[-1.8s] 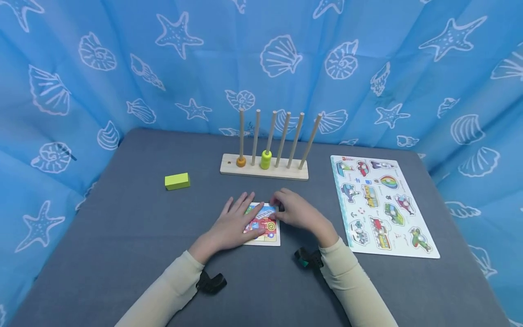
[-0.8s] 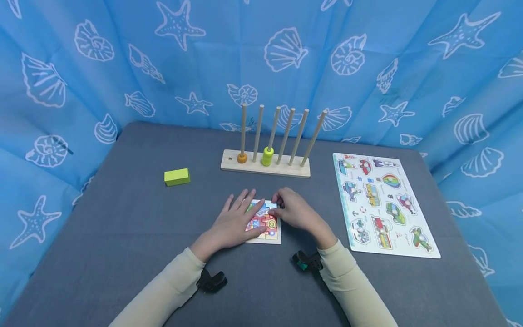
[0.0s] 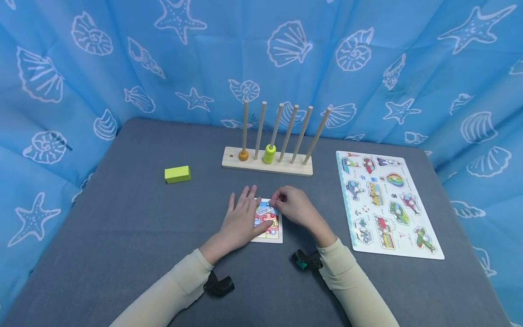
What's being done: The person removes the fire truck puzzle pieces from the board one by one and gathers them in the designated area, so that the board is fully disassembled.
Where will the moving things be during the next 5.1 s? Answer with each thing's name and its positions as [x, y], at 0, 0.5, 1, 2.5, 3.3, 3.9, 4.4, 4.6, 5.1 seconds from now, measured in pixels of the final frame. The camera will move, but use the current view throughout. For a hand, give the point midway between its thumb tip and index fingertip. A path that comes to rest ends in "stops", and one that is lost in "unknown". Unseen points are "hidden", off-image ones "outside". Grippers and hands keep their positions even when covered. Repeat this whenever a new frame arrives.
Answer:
blue jigsaw corner piece with ladder: [271, 207] [271, 208] [271, 208] [304, 204] [330, 203] stops
right hand: [277, 203] [277, 202] [277, 202] [307, 196] [336, 198] [335, 202] [333, 202] [318, 196] [279, 218]

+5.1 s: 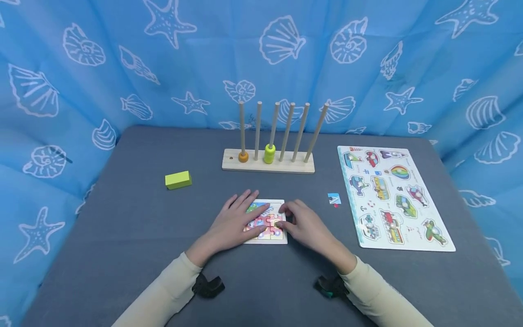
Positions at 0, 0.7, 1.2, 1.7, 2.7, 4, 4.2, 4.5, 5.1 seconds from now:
red jigsaw piece with yellow hose: [277, 221] [276, 222] [276, 222] [275, 221] [297, 214] [336, 217] [336, 217] [332, 215] [336, 217]
right hand: [283, 218] [284, 217] [283, 217] [283, 217] [304, 207] [346, 213] [345, 216] [335, 217] [284, 229]

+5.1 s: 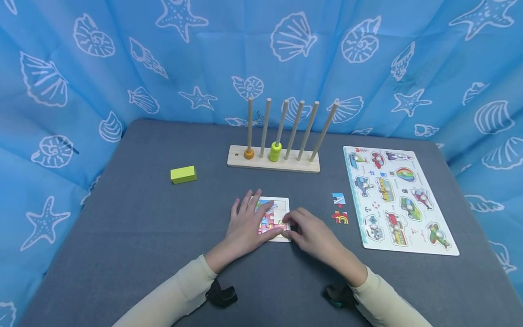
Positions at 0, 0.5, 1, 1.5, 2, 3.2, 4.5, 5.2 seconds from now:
jigsaw corner piece with blue wheel: [281, 233] [281, 233] [281, 233] [281, 233] [281, 233] [281, 229] [306, 227] [344, 239]
right hand: [288, 227] [289, 229] [288, 228] [288, 228] [288, 228] [289, 226] [316, 223] [353, 237]

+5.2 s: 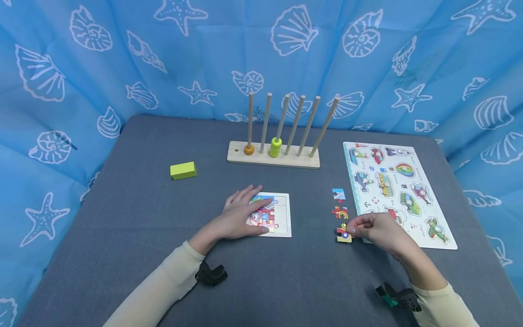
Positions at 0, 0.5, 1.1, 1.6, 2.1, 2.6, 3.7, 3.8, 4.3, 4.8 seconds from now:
right hand: [353, 232] [351, 233] [347, 240] [349, 240] [340, 233] [306, 211] [278, 203] [278, 203] [277, 199] [275, 197]

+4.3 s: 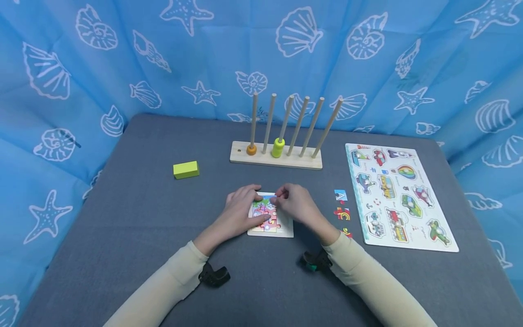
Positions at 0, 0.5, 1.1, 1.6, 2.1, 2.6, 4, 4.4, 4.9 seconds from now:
blue and green jigsaw piece: [270, 200] [269, 200] [270, 201] [270, 201] [274, 199] [304, 189] [321, 194] stops
right hand: [279, 199] [277, 197] [278, 198] [277, 198] [280, 195] [311, 185] [325, 193] [299, 199] [279, 214]

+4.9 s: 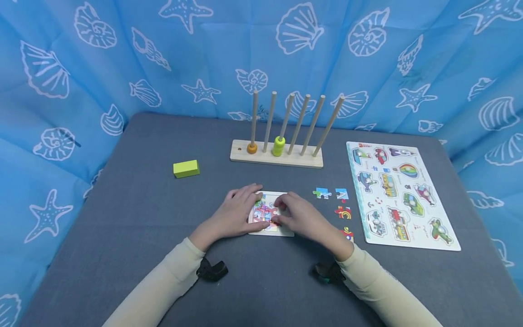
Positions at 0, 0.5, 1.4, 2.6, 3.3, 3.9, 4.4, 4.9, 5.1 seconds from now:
red and blue jigsaw piece: [270, 213] [270, 213] [270, 214] [270, 213] [297, 205] [326, 211] [323, 212] [322, 212] hidden
right hand: [280, 213] [279, 210] [278, 209] [278, 208] [305, 200] [334, 208] [332, 209] [328, 210] [317, 213]

